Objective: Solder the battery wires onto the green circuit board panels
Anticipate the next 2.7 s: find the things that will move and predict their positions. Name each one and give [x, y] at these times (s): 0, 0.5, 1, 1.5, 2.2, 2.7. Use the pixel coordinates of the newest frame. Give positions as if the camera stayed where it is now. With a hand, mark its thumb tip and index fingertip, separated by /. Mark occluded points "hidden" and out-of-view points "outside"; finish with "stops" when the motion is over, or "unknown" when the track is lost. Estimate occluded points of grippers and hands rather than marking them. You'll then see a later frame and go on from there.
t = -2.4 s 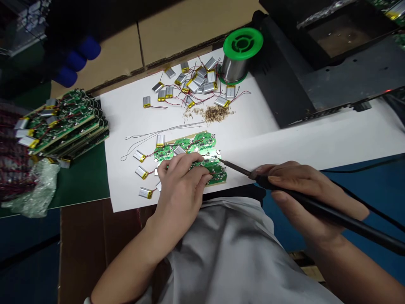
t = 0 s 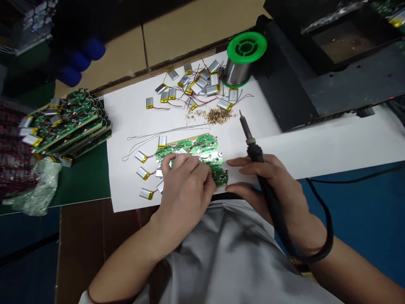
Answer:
black soldering iron: [263, 179] [253, 181] stops
left hand: [205, 172]/[208, 182] [204, 171]/[208, 183] [168, 174]/[169, 177] [163, 188]/[161, 176] [161, 176]/[159, 179] [159, 177]/[159, 181]
right hand: [228, 186]/[237, 174] [223, 183]/[229, 173] stops

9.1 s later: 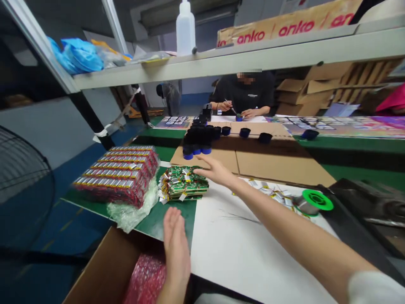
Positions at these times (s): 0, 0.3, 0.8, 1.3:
left hand: [176, 214]/[171, 207] [178, 195]/[179, 193] [179, 192]/[180, 191] [174, 192]/[177, 190]
right hand: [194, 171]/[192, 160] [179, 171]/[179, 170] [180, 171]/[180, 169] [180, 174]/[180, 174]

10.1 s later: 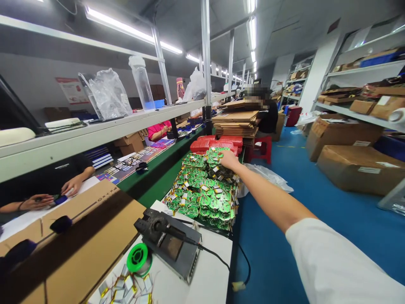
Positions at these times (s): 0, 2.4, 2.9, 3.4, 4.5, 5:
red bubble wrap packaging: [228, 142] hidden hidden [206, 175] outside hidden

